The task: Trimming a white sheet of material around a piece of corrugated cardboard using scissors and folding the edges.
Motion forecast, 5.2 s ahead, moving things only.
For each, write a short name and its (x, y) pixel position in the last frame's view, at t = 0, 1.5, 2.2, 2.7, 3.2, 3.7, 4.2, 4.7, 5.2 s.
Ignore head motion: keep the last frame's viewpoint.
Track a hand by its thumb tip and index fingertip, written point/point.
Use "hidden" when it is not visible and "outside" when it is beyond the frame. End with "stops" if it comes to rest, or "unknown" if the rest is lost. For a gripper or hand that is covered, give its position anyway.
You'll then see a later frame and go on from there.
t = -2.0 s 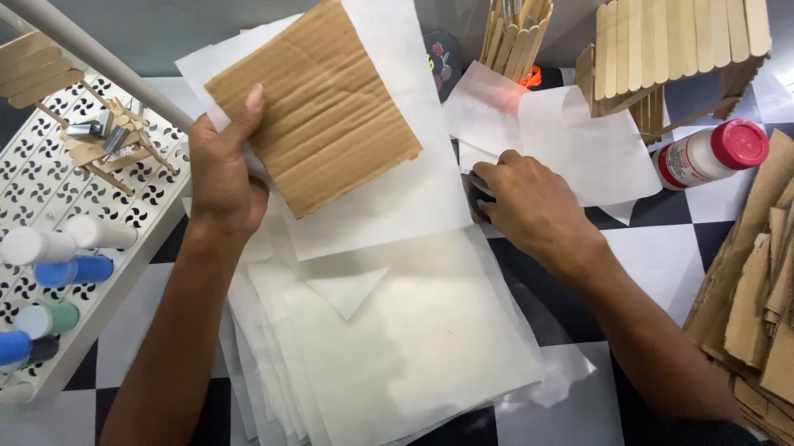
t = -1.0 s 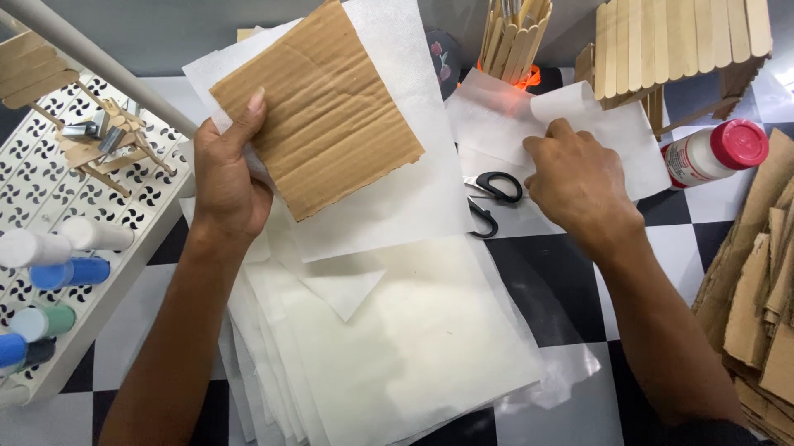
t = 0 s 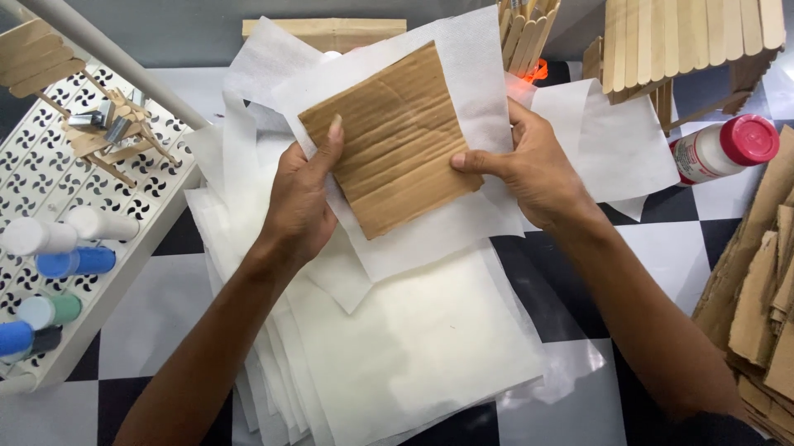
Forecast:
corrugated cardboard square: (391, 140) (380, 149) (392, 137) (389, 139) (388, 137) (382, 136) (381, 138) (374, 135) (338, 123)
white backing sheet: (434, 235) (424, 242) (432, 230) (430, 232) (429, 231) (424, 228) (423, 234) (416, 227) (379, 215)
left hand: (342, 113)/(362, 110) (323, 114)/(356, 118) (377, 153)/(379, 134) (366, 139)/(371, 124) (359, 124)/(374, 119) (348, 120)/(369, 121) (339, 131)/(366, 129) (336, 117)/(356, 116) (305, 103)/(320, 105)
right hand: (442, 157)/(458, 116) (429, 185)/(444, 118) (441, 174)/(454, 116) (439, 179)/(451, 118) (439, 179)/(450, 119) (436, 174)/(450, 112) (436, 177)/(453, 117) (437, 150)/(444, 114) (483, 202)/(473, 180)

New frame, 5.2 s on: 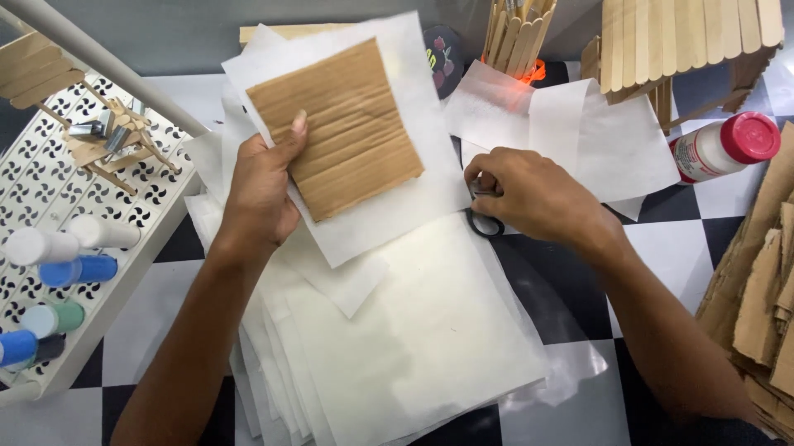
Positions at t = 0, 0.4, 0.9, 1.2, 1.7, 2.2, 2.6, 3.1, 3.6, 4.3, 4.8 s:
corrugated cardboard square: (336, 129) (331, 137) (342, 136) (341, 134) (340, 159) (282, 92) (265, 83) (263, 84) (316, 102) (352, 170) (356, 167)
white backing sheet: (378, 219) (370, 220) (376, 225) (373, 232) (353, 257) (353, 178) (346, 163) (346, 162) (381, 181) (403, 238) (406, 228)
black-handled scissors: (480, 204) (469, 193) (472, 189) (491, 185) (544, 145) (482, 167) (458, 170) (456, 163) (479, 172) (508, 199) (501, 195)
left hand: (303, 110)/(318, 111) (303, 114)/(314, 115) (309, 115)/(323, 108) (304, 112)/(321, 102) (305, 131)/(327, 122) (237, 86)/(246, 66) (213, 83)/(217, 56) (220, 83)/(224, 58) (279, 106)/(285, 84) (327, 181)/(319, 147) (311, 156)/(217, 124)
right hand: (482, 204)/(471, 182) (483, 224)/(473, 182) (494, 217)/(489, 173) (488, 208)/(502, 182) (557, 169)/(525, 140) (490, 205)/(476, 175) (472, 208)/(453, 175) (466, 202)/(448, 172) (493, 199)/(470, 187) (530, 228)/(499, 216) (515, 221)/(498, 214)

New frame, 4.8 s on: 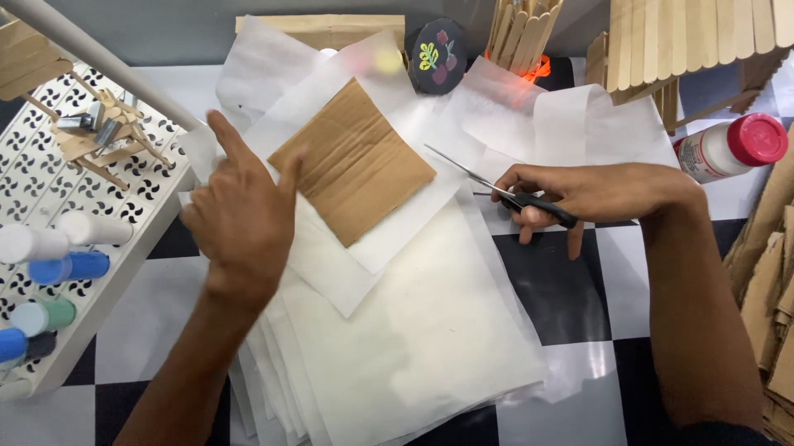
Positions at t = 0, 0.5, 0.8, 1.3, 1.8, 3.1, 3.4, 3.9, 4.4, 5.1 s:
corrugated cardboard square: (352, 162) (346, 166) (344, 167) (344, 166) (347, 174) stops
white backing sheet: (403, 225) (425, 203) (427, 197) (419, 206) (412, 219) (409, 222) (408, 222) (407, 221) (412, 220) (415, 214)
left hand: (306, 151)/(209, 117) (440, 218)/(405, 155) (443, 214)/(399, 154) (384, 197)/(395, 159) (400, 184)/(376, 143) (393, 189)/(374, 148) (388, 191)/(381, 149) (388, 190)/(379, 155) (391, 185)/(343, 164) (392, 197)/(371, 166)
right hand: (514, 220)/(497, 212) (503, 225)/(487, 213) (498, 221)/(484, 213) (497, 221)/(487, 212) (498, 219)/(488, 211) stops

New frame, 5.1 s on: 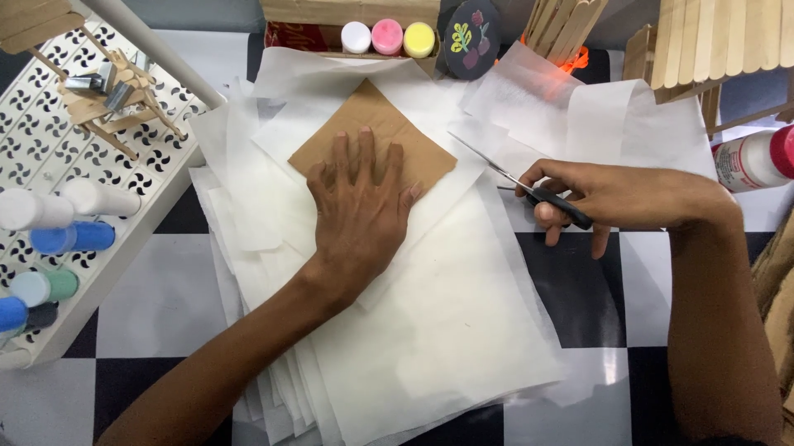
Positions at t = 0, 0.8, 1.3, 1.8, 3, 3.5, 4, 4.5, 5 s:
white backing sheet: (435, 204) (430, 211) (431, 214) (433, 210) (432, 210) (441, 199) (460, 179) stops
left hand: (412, 185)/(392, 151) (404, 175)/(395, 151) (404, 177)/(392, 147) (404, 172)/(394, 153) (401, 176)/(394, 156) (420, 181)/(391, 142) (438, 188)/(391, 140) stops
right hand: (530, 214)/(515, 204) (532, 215)/(514, 204) (533, 215)/(518, 209) (530, 216)/(515, 208) (532, 215)/(516, 208) (534, 214)/(518, 211) (536, 207)/(523, 201) (544, 202)/(530, 203) (530, 202)/(526, 195)

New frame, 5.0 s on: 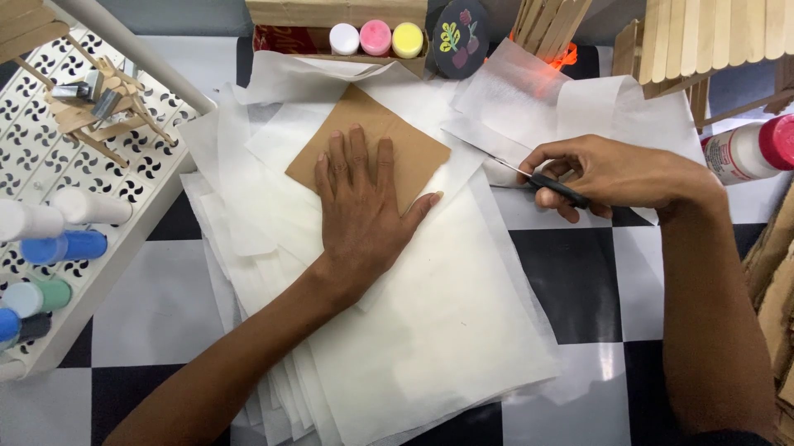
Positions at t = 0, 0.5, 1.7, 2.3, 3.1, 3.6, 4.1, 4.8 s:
black-handled scissors: (521, 172) (518, 170) (500, 161) (491, 158) (479, 148) (468, 142) (459, 137) (447, 128)
right hand: (523, 200)/(519, 193) (521, 196)/(510, 188) (502, 194)/(496, 174) (491, 189)/(487, 174) (476, 181)/(499, 146) (465, 176)/(485, 135) (459, 174)/(478, 131) (446, 163)/(466, 120)

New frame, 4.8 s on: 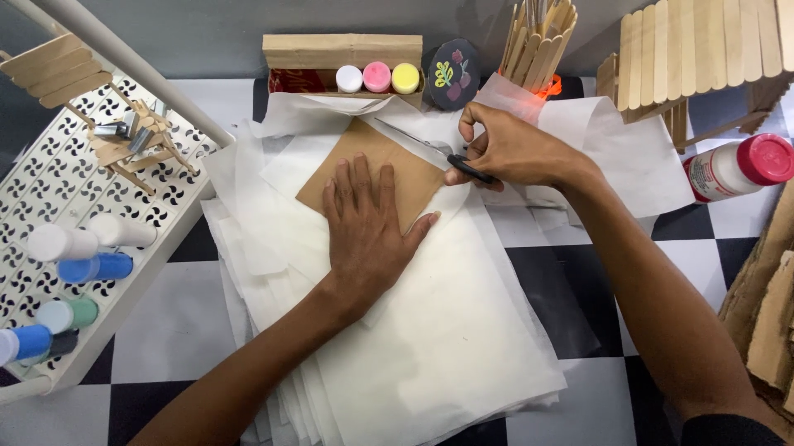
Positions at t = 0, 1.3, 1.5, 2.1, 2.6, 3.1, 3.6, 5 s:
corrugated cardboard square: (370, 187) (370, 187) (370, 187) (370, 187) (370, 187) (370, 187) (370, 187) (384, 109)
white backing sheet: (448, 201) (448, 201) (448, 201) (448, 201) (448, 201) (448, 201) (444, 206) (425, 197)
black-handled scissors: (445, 154) (433, 144) (433, 144) (436, 141) (468, 151) (475, 168) (508, 188) (508, 188)
left hand: (432, 219)/(386, 171) (433, 219)/(386, 169) (433, 219)/(386, 169) (434, 218)/(387, 170) (432, 217)/(386, 170) (433, 217)/(386, 170) (435, 216)/(385, 170) (302, 97)/(297, 80)
right hand: (445, 185)/(463, 147) (436, 171)/(455, 132) (435, 171)/(454, 133) (439, 171)/(455, 132) (508, 176)/(485, 134) (515, 191)/(503, 168) (399, 154)/(406, 133) (439, 102)/(469, 81)

